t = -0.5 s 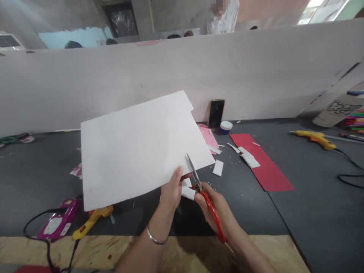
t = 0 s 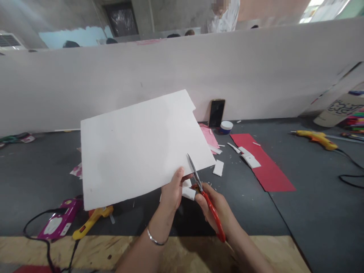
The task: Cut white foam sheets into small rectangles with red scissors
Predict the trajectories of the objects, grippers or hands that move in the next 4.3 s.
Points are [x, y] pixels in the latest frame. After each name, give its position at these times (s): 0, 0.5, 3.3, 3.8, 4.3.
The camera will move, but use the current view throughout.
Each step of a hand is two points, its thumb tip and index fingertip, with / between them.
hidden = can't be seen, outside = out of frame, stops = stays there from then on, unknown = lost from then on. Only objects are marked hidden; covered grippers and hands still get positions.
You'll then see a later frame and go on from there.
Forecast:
large white foam sheet: [142, 149] [144, 151] [142, 139] [122, 140] [137, 141]
red-handled scissors: [205, 196] [206, 196] hidden hidden [238, 207]
left hand: [170, 165]/[166, 161] [169, 165]/[168, 164] [163, 163]/[154, 154] [165, 167]/[161, 164] [167, 166]/[160, 158]

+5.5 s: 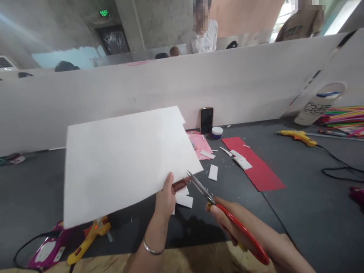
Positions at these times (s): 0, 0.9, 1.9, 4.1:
large white foam sheet: [130, 161] [148, 151] [141, 152] [146, 159]
red-handled scissors: [223, 212] [223, 178] [229, 217] [202, 194]
left hand: [161, 169]/[159, 164] [166, 174]/[168, 171] [167, 173]/[167, 170] [165, 173]/[166, 167]
right hand: [195, 204]/[202, 218] [190, 177]/[197, 167] [200, 211]/[207, 222] [177, 191]/[176, 190]

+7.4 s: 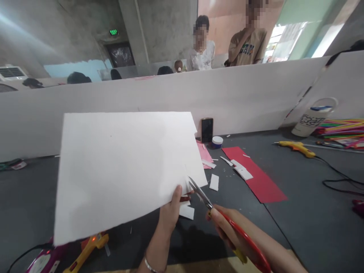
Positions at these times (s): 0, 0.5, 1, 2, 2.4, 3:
large white foam sheet: [126, 167] [132, 168] [138, 169] [157, 161] [152, 162] [151, 163]
red-handled scissors: [223, 220] [219, 215] [207, 202] [209, 199] stops
right hand: [194, 207]/[198, 226] [192, 204]/[200, 220] [181, 194]/[183, 199] [186, 193]/[190, 205] [188, 187]/[189, 203] [187, 189]/[190, 203]

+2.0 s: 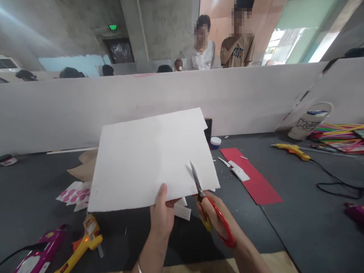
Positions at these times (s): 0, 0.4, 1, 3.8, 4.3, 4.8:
large white foam sheet: [155, 162] [150, 162] [149, 164] [148, 163] [146, 168] [151, 164]
red-handled scissors: [207, 202] [208, 199] [208, 199] [230, 209] [214, 190] [212, 190]
left hand: [152, 181]/[147, 175] [159, 182]/[151, 174] [159, 183]/[149, 174] [155, 181]/[146, 173] [161, 185]/[153, 176] [160, 185]/[152, 176]
right hand: [184, 195]/[188, 207] [186, 189]/[187, 205] [185, 190]/[188, 205] [204, 195]/[205, 215] [193, 175]/[186, 183] [191, 179]/[184, 186]

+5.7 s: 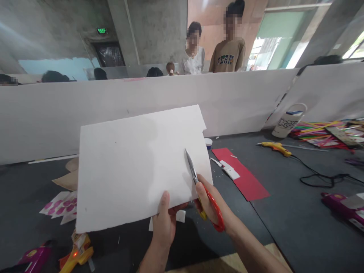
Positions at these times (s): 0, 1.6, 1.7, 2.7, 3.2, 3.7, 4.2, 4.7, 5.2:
red-handled scissors: [202, 189] [200, 190] [202, 189] [199, 183] [198, 181] [197, 181] [196, 179] [196, 180] [200, 177]
left hand: [153, 187]/[146, 178] [160, 189]/[150, 180] [161, 189]/[151, 180] [161, 189]/[156, 181] [162, 189]/[157, 181] [162, 190]/[157, 182] [162, 189]/[157, 183] [161, 190]/[156, 182] [166, 189]/[158, 181]
right hand: [180, 178]/[176, 184] [181, 178]/[171, 178] [182, 176]/[172, 176] [178, 173]/[171, 172] [176, 173]/[172, 176] [175, 173]/[177, 182] [174, 168]/[177, 180] [172, 171]/[176, 181] [180, 166]/[176, 177]

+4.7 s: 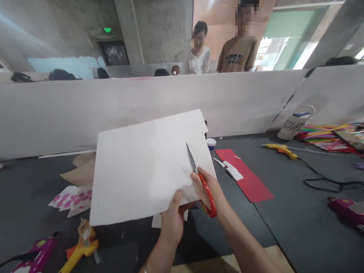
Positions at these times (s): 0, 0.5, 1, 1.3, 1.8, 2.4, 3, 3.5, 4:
red-handled scissors: [200, 179] [204, 176] [202, 172] [202, 171] [202, 172] [202, 168] [202, 166] [201, 164] [200, 160]
right hand: [177, 170]/[180, 179] [185, 165]/[180, 175] [182, 158]/[179, 171] [181, 162]/[180, 171] [180, 163]/[185, 174] [181, 158]/[185, 171] [180, 157]/[185, 169] [179, 153]/[185, 166] [177, 151]/[182, 163]

